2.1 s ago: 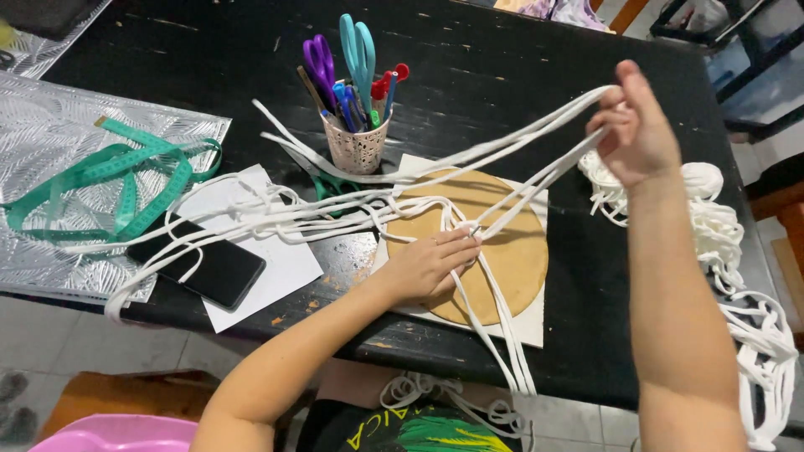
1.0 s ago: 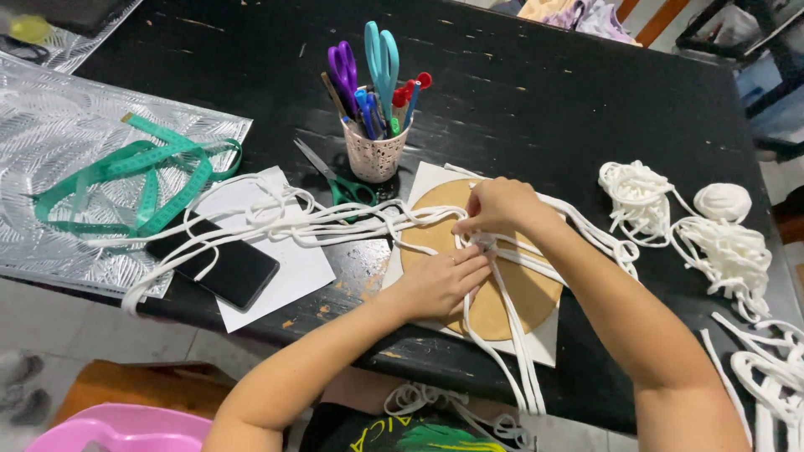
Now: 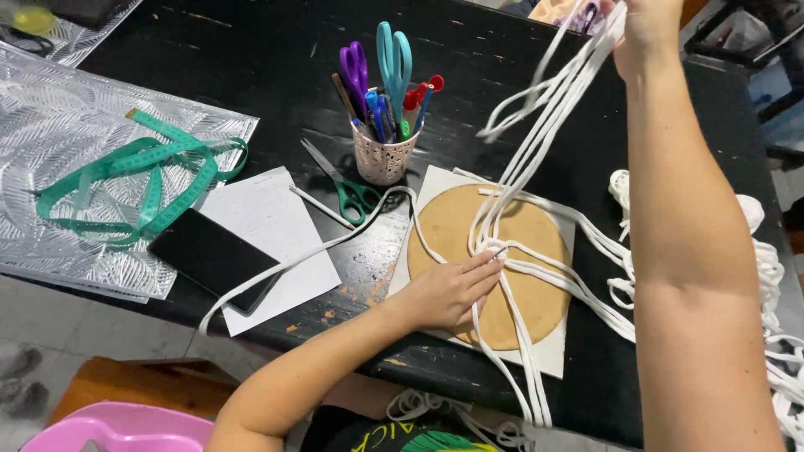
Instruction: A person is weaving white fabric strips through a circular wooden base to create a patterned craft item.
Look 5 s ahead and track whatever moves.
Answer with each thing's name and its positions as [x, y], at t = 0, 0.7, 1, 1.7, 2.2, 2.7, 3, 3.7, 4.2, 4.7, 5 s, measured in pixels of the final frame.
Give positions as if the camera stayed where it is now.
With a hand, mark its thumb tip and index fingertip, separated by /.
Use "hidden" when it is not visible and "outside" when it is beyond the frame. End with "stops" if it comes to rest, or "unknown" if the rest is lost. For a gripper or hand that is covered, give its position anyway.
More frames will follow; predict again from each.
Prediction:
left hand: [485, 299]/[499, 274] [496, 302]/[498, 288] [494, 304]/[500, 288] [490, 302]/[491, 295] [483, 336]/[482, 329] [482, 295]/[473, 286] [490, 302]/[490, 287] [470, 292]/[481, 283] [499, 294]/[505, 290] [457, 443]/outside [448, 297]/[449, 299]
right hand: outside [411, 240]/[418, 227] [433, 196]/[432, 192] [516, 121]/[510, 113] [500, 305]/[503, 302] [506, 305]/[516, 304] [515, 308]/[516, 299] [503, 279]/[496, 292] [508, 276]/[498, 270] [516, 274]/[510, 269] [511, 275]/[506, 269]

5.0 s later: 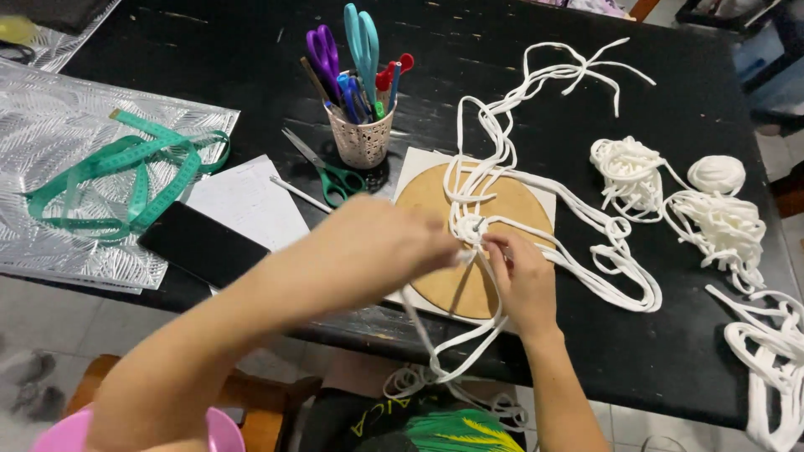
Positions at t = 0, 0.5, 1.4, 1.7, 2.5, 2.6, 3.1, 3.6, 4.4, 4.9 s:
left hand: [422, 267]/[424, 269] [484, 264]/[482, 264] [472, 258]/[471, 249] [474, 247]/[476, 236] [474, 251]/[476, 241] [475, 251]/[475, 240] [475, 272]/[464, 266] [446, 335]/[450, 341] [386, 285]/[384, 264] [460, 247]/[451, 240]
right hand: [490, 247]/[485, 241] [500, 248]/[486, 243] [501, 239]/[489, 255] [501, 255]/[485, 245] [478, 253]/[485, 250] [480, 253]/[485, 250] [485, 248]/[484, 250] [481, 247]/[479, 250] [484, 249]/[483, 251] [515, 244]/[490, 236]

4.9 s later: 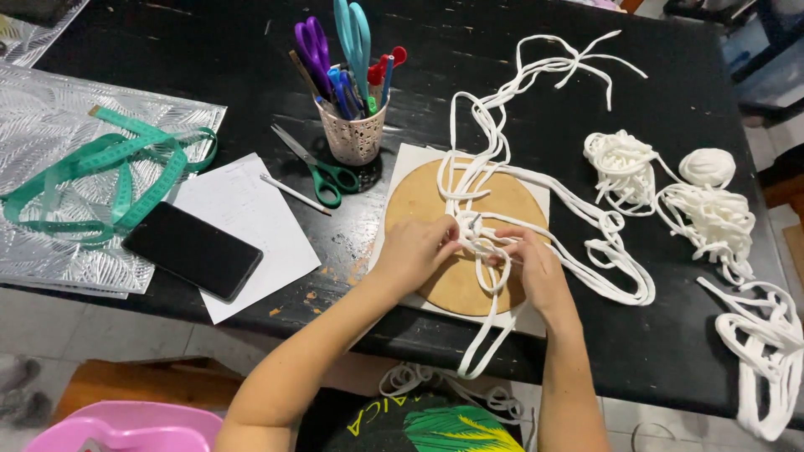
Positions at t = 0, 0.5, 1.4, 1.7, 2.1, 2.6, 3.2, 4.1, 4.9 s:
left hand: [457, 245]/[449, 238] [473, 249]/[469, 233] [459, 249]/[455, 241] [443, 243]/[438, 237] [459, 253]/[452, 242] [457, 242]/[448, 239] [426, 245]/[423, 230] [442, 242]/[438, 239] [446, 263]/[440, 257]
right hand: [514, 242]/[489, 234] [509, 261]/[484, 248] [492, 263]/[497, 255] [513, 275]/[519, 271] [490, 277]/[492, 249] [502, 268]/[486, 241] [490, 245]/[495, 245] [472, 246]/[472, 232] [469, 243]/[475, 239]

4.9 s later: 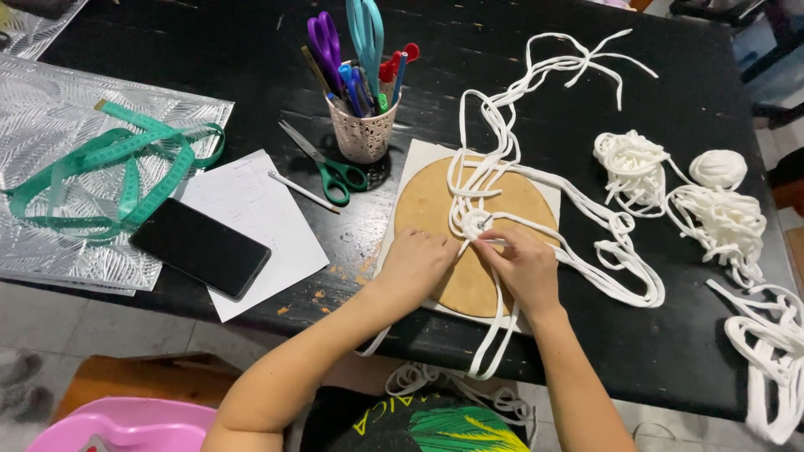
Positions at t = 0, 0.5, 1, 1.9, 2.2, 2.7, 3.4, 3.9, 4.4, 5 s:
left hand: [453, 262]/[447, 257] [479, 245]/[484, 243] [489, 248]/[483, 240] [485, 243]/[471, 244] [478, 244]/[474, 243] [480, 255]/[476, 251] [477, 303]/[460, 297] [296, 432]/[277, 443] [495, 265]/[482, 246] [477, 251]/[466, 244]
right hand: [477, 243]/[483, 238] [494, 246]/[486, 238] [510, 242]/[508, 228] [488, 244]/[483, 243] [489, 240]/[483, 243] [491, 240]/[486, 243] [493, 240]/[488, 245] [494, 241]/[486, 253] [494, 243]/[487, 246] [493, 248]/[491, 235]

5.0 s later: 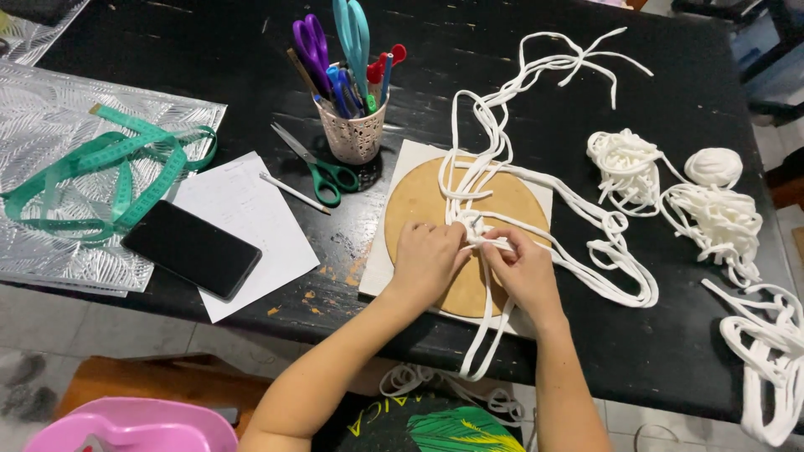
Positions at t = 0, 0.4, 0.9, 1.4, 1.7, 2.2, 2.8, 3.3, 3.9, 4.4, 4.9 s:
left hand: [468, 252]/[457, 244] [462, 265]/[452, 260] [462, 244]/[461, 227] [462, 241]/[464, 228] [462, 242]/[465, 230] [466, 242]/[461, 232] [466, 242]/[464, 235] [462, 252]/[455, 249] [472, 239]/[463, 230] [475, 289]/[462, 264] [496, 275]/[510, 285]
right hand: [484, 249]/[483, 235] [483, 238]/[484, 232] [475, 247]/[484, 241] [474, 247]/[479, 247] [474, 245]/[479, 241] [471, 249]/[477, 246] [473, 248]/[477, 240] [476, 240]/[479, 237] [478, 239]/[480, 235] [481, 240]/[479, 244] [478, 237]/[491, 261]

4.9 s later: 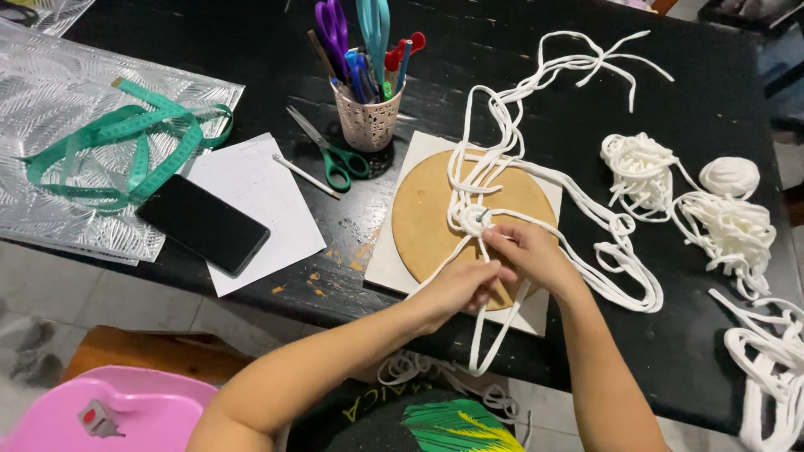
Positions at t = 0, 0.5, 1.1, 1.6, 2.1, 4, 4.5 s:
left hand: [500, 270]/[514, 281] [450, 358]/[441, 362] [488, 234]/[492, 227] [490, 246]/[485, 239] [485, 242]/[479, 240] [305, 415]/[312, 377] [488, 251]/[482, 233]
right hand: [484, 231]/[496, 256] [497, 238]/[491, 231] [502, 242]/[505, 229] [508, 240]/[501, 233] [492, 246]/[493, 235] [490, 237]/[489, 236] [511, 230]/[492, 237]

